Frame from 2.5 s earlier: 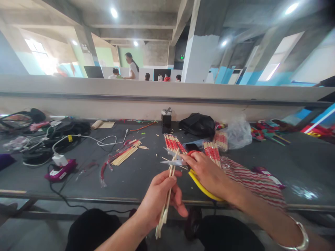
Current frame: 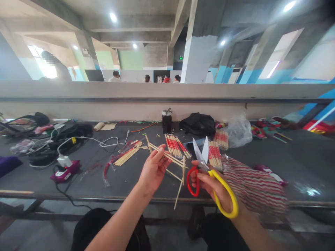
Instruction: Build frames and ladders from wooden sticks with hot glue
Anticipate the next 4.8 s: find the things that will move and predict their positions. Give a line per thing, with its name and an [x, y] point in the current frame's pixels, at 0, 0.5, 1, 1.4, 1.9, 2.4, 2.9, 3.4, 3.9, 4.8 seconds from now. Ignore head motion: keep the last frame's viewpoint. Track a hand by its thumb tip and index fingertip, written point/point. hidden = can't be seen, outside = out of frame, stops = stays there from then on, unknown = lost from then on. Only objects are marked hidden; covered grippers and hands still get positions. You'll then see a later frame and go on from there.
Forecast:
scissors with red and yellow handles: [210, 176] [204, 178] [214, 172] [218, 174] stops
ladder-like wooden stick frame: [167, 162] [161, 167] [160, 177] [161, 176] [160, 176] [161, 177] [160, 177] [161, 180] stops
single wooden stick: [178, 195] [177, 203] [178, 205] [176, 205] [176, 204] [182, 202] [190, 182] [178, 173] [170, 174] [170, 173]
left hand: [163, 149]/[165, 146] [156, 158]/[158, 154] [152, 173]/[154, 172] [149, 177]/[149, 179] [170, 193]/[171, 190] [167, 190]/[167, 193] [167, 191]/[166, 190] [155, 165]/[155, 166] [157, 164]/[156, 166] [158, 164]/[160, 163]
right hand: [199, 172]/[193, 163] [203, 177]/[201, 166] [217, 171]/[218, 163] [179, 210]/[181, 223] [175, 207]/[178, 217] [180, 206]/[182, 216] [189, 189]/[192, 195] [181, 180]/[182, 184] [175, 179]/[175, 182] [176, 176]/[176, 179]

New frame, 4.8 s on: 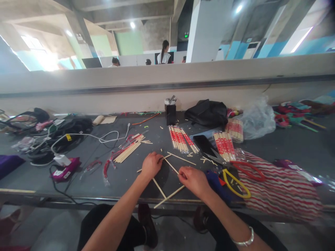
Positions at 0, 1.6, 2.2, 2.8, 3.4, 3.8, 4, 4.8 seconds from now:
single wooden stick: [175, 170] [179, 230] [175, 233] [203, 169] [201, 169] [201, 169] [201, 169] [198, 168]
left hand: [161, 160]/[163, 158] [169, 210]/[170, 211] [164, 214]/[166, 219] [147, 178]/[149, 179] [150, 166]/[148, 167] [149, 166]/[149, 168] [149, 166]/[148, 167] [149, 167]/[146, 170]
right hand: [181, 174]/[181, 177] outside outside [206, 172]/[207, 173] [185, 190]/[179, 185] [185, 187]/[177, 187] [184, 187]/[177, 185] [202, 174]/[202, 174]

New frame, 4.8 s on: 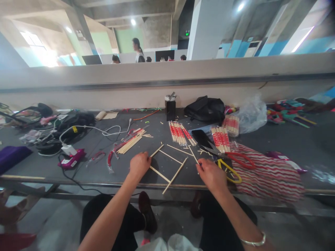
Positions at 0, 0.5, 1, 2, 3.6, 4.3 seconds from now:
single wooden stick: [195, 158] [179, 153] [188, 150] [185, 151] stops
blue hot glue gun: [211, 169] [211, 169] [211, 169] [211, 169] [212, 167] [183, 146]
left hand: [149, 158]/[147, 160] [149, 158]/[146, 160] [153, 154]/[152, 156] stops
right hand: [199, 164]/[199, 164] [188, 159]/[186, 159] [182, 155]/[181, 156] [159, 149]/[159, 148] [216, 171]/[217, 168] [178, 147]/[177, 152]

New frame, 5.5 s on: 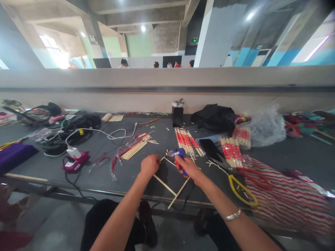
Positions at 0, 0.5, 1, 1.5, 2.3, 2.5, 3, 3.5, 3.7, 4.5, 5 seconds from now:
single wooden stick: [196, 165] [196, 165] [196, 165] [196, 165] [196, 165] [196, 165] [196, 165] [196, 165] [196, 165] [201, 172] [181, 161]
blue hot glue gun: [179, 156] [178, 156] [178, 156] [179, 156] [214, 181] [214, 181] [216, 181] [216, 182] [224, 182] [223, 181] [222, 181]
right hand: [175, 155]/[175, 164] [174, 156]/[175, 165] [173, 156]/[175, 164] [174, 156]/[177, 165] [207, 181]/[207, 191] [207, 181]/[207, 191] [209, 181]/[208, 191] [210, 184]/[209, 193] [216, 186]/[215, 189] [204, 175]/[206, 175] [185, 164]/[185, 168]

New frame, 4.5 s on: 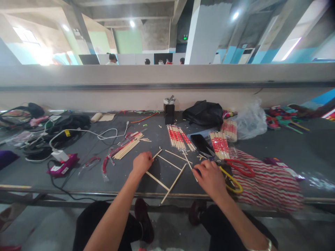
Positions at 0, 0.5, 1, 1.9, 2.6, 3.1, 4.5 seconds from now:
single wooden stick: [190, 166] [171, 157] [166, 161] [167, 161] [171, 163] stops
left hand: [152, 160]/[151, 161] [152, 160]/[151, 161] [152, 160]/[151, 162] [152, 160]/[155, 154] stops
right hand: [195, 169]/[197, 169] [177, 160]/[178, 163] [170, 162]/[171, 165] [170, 163]/[171, 165] [190, 171]/[188, 172] [183, 171]/[183, 172] [186, 167]/[184, 172]

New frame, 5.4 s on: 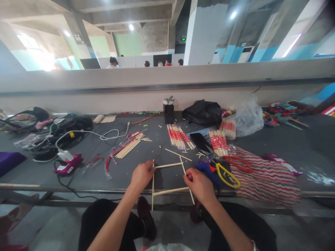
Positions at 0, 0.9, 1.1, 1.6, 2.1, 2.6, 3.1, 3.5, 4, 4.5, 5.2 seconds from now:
left hand: [153, 168]/[154, 163] [154, 168]/[156, 166] [153, 168]/[156, 166] [153, 168]/[152, 170] [151, 167]/[152, 169] [153, 168]/[152, 171] [152, 168]/[152, 169] [152, 168]/[152, 170] [153, 166]/[152, 164] [154, 165]/[157, 165] [151, 164]/[153, 160]
right hand: [187, 175]/[187, 178] [183, 169]/[183, 164] [184, 169]/[182, 165] [183, 169]/[182, 165] [183, 169]/[182, 165] [182, 169]/[182, 165] [182, 170]/[182, 165] [183, 170]/[182, 165] [182, 168]/[183, 165] [184, 167]/[183, 166] [185, 166]/[186, 162]

